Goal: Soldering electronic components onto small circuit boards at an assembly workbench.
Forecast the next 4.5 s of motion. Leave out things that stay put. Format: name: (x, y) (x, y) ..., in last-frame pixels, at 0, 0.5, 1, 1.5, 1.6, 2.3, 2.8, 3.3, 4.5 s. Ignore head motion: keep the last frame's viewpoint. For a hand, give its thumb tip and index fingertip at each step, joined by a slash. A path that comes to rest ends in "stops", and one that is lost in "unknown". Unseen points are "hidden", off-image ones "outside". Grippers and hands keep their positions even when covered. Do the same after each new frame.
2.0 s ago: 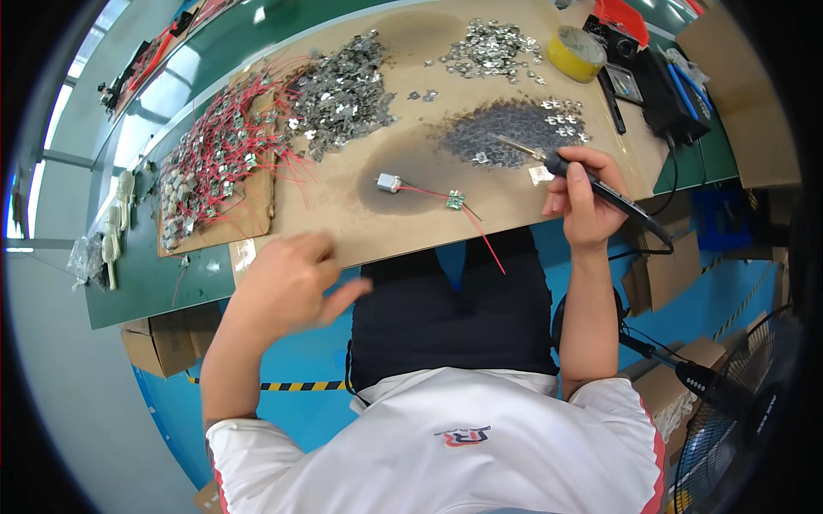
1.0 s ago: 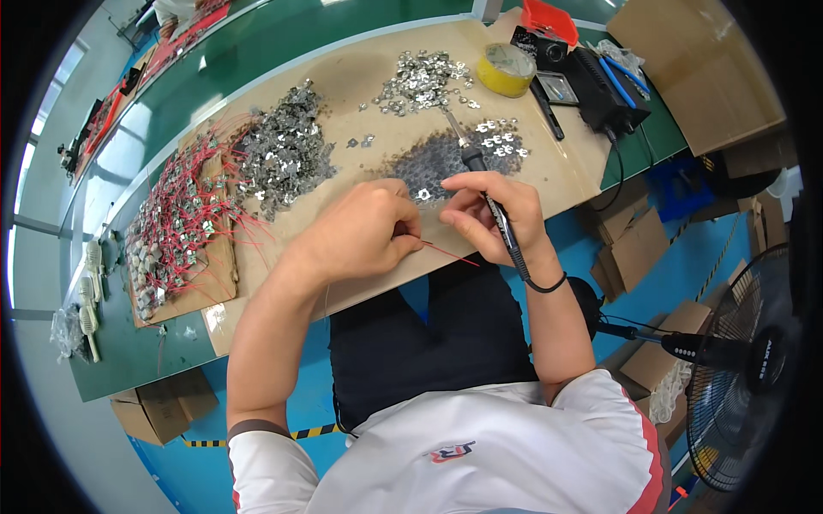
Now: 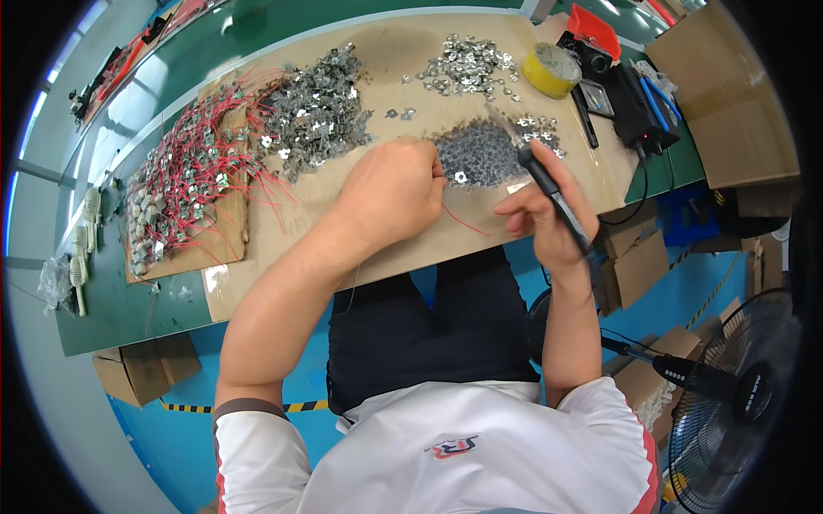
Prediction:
black soldering iron: (545, 182) (542, 213) (541, 213) (539, 214) (539, 211) (594, 152) (567, 166) (508, 187) (585, 203)
small circuit board with red wires and grey block: (449, 211) (455, 215) (455, 215) (455, 216) (455, 213) (452, 213) (453, 214) hidden (344, 209)
left hand: (436, 180)/(431, 177) (432, 177)/(424, 174) (433, 176)/(424, 174) (431, 179)/(424, 176) (431, 177)/(424, 174) (430, 176)/(423, 177) (429, 184)/(420, 182) (419, 183)/(414, 181) (457, 168)/(450, 163)
right hand: (529, 194)/(527, 146) (535, 199)/(525, 186) (532, 203)/(523, 190) (529, 205)/(520, 192) (529, 203)/(520, 190) (575, 155)/(579, 136) (548, 159)/(554, 143) (488, 179)/(486, 163) (578, 185)/(565, 176)

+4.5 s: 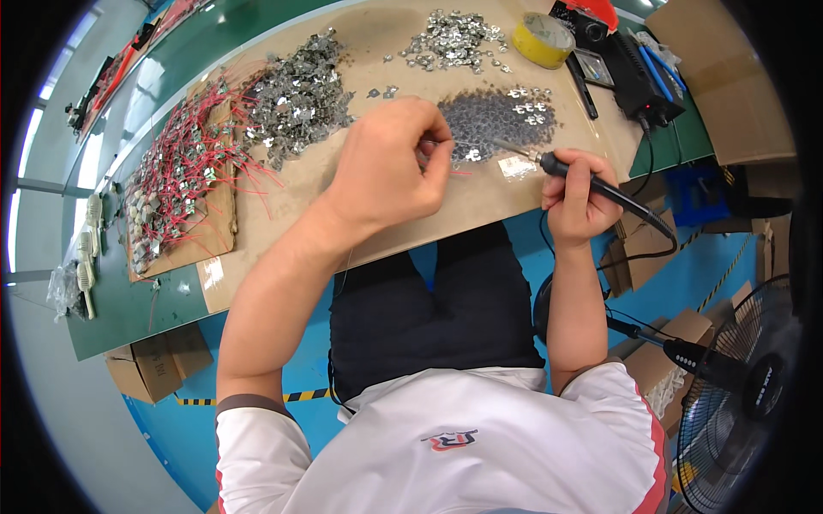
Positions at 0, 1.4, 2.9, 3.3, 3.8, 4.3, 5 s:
black soldering iron: (581, 176) (553, 200) (568, 194) (558, 195) (556, 194) (556, 193) (562, 194)
small circuit board with red wires and grey block: (457, 172) (457, 172) (457, 172) (333, 194) stops
left hand: (440, 145)/(431, 140) (443, 157)/(438, 158) (446, 173)/(452, 169) (452, 163)/(449, 158) stops
right hand: (573, 156)/(559, 148) (541, 184)/(532, 175) (558, 175)/(548, 168) (544, 177)/(537, 172) stops

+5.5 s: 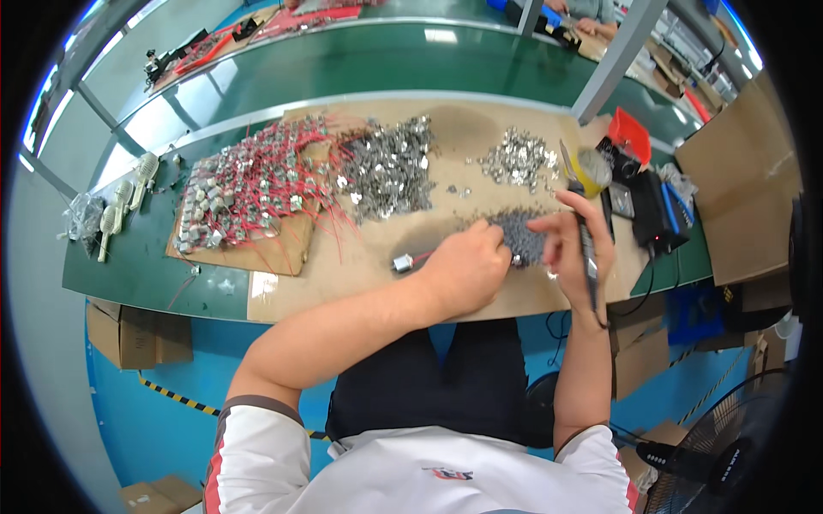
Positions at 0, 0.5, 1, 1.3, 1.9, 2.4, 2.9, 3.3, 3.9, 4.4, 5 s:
black soldering iron: (581, 221) (466, 156) (468, 162) (507, 164) (547, 241) (564, 233) (548, 234) (541, 233) (540, 233) (541, 231) (548, 231)
small circuit board with red wires and grey block: (409, 261) (409, 260) (407, 260) (410, 261) (510, 256) (502, 124) (543, 78) stops
small circuit board with red wires and grey block: hidden hidden hidden hidden hidden hidden hidden hidden hidden (289, 113) (475, 271)
small square metal contact plate: hidden hidden (430, 159) (475, 163) hidden hidden hidden hidden hidden hidden hidden
left hand: (499, 266)/(491, 264) (501, 267)/(501, 260) (502, 267)/(502, 261) (505, 269)/(503, 265) (467, 254)/(458, 239) (429, 141)/(410, 142) (454, 160)/(465, 132) (187, 183)/(176, 167) (210, 158)/(201, 166) (278, 176)/(276, 135) (404, 278)/(431, 262)
right hand: (557, 213)/(549, 191) (446, 174)/(437, 144) (452, 173)/(438, 153) (483, 174)/(473, 153) (518, 234)/(527, 216) (537, 224)/(551, 212) (526, 233)/(527, 218) (524, 235)/(522, 215) (523, 234)/(521, 216) (521, 226)/(525, 205) (522, 234)/(527, 208)

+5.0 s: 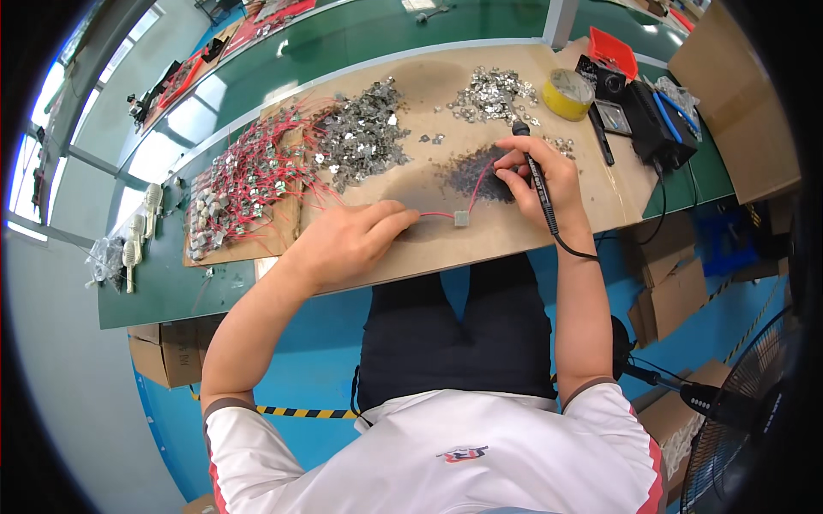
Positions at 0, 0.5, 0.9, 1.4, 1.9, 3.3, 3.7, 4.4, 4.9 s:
black soldering iron: (532, 164) (475, 197) (454, 177) (490, 186) (504, 209) (545, 206) (533, 211) (529, 211) (539, 203)
small circuit board with red wires and grey block: (460, 218) (445, 203) (411, 180) (435, 209) (456, 230) stops
thin solder wire: hidden hidden hidden hidden hidden (373, 286) (377, 271) stops
left hand: (391, 238)/(413, 217) (401, 224)/(406, 206) (377, 190)/(380, 176) (403, 212)/(401, 197) (407, 215)/(405, 202) (433, 173)/(435, 172) (434, 177)/(435, 180) stops
right hand: (506, 172)/(502, 145) (459, 217)/(453, 193) (439, 191)/(424, 169) (454, 201)/(448, 164) (478, 208)/(473, 195) (523, 203)/(524, 176) (517, 204)/(514, 187) (511, 204)/(508, 188) (522, 197)/(517, 180)

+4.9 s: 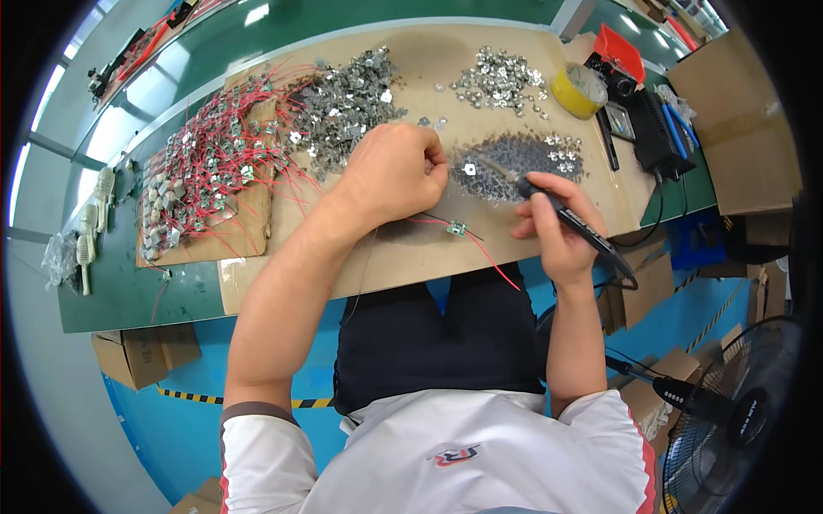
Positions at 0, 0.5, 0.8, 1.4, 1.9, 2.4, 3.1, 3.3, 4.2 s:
black soldering iron: (553, 206) (523, 226) (522, 210) (505, 213) (506, 175) (505, 182) (567, 201) (560, 204) (550, 205)
small circuit board with red wires and grey block: (455, 227) (460, 218) (474, 197) (457, 190) (446, 206) (459, 194) (456, 204) stops
thin solder wire: (365, 267) (368, 257) (360, 264) (360, 261) (358, 287) (357, 283) (358, 293) stops
left hand: (436, 166)/(434, 166) (436, 144)/(442, 143) (460, 205)/(465, 183) (454, 179)/(443, 176) (443, 176)/(435, 167) (453, 175)/(446, 170) (447, 169)/(437, 166) stops
right hand: (535, 198)/(530, 177) (477, 245)/(486, 204) (481, 225)/(487, 192) (468, 217)/(477, 191) (488, 166)/(485, 142) (478, 170)/(477, 150) (551, 191)/(544, 165) (541, 191)/(533, 175) (527, 195)/(525, 177)

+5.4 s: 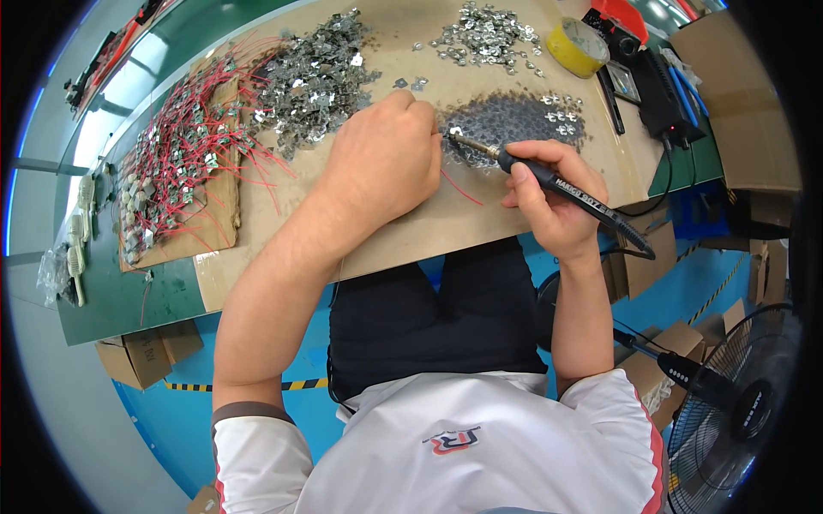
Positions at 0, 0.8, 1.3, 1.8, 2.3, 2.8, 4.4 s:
black soldering iron: (543, 177) (602, 151) (523, 169) (520, 170) (519, 169) (584, 190) (561, 212)
small circuit board with red wires and grey block: (449, 180) (446, 177) (444, 176) (446, 177) (421, 145) (462, 159) hidden
thin solder wire: (338, 283) hidden hidden (337, 282) (337, 281) (346, 269) (354, 275)
right hand: (518, 166)/(514, 147) (580, 131)/(583, 113) (507, 154)/(501, 136) (497, 156)/(492, 136) (493, 156)/(491, 137) (570, 167)/(564, 151) (537, 192)/(536, 183)

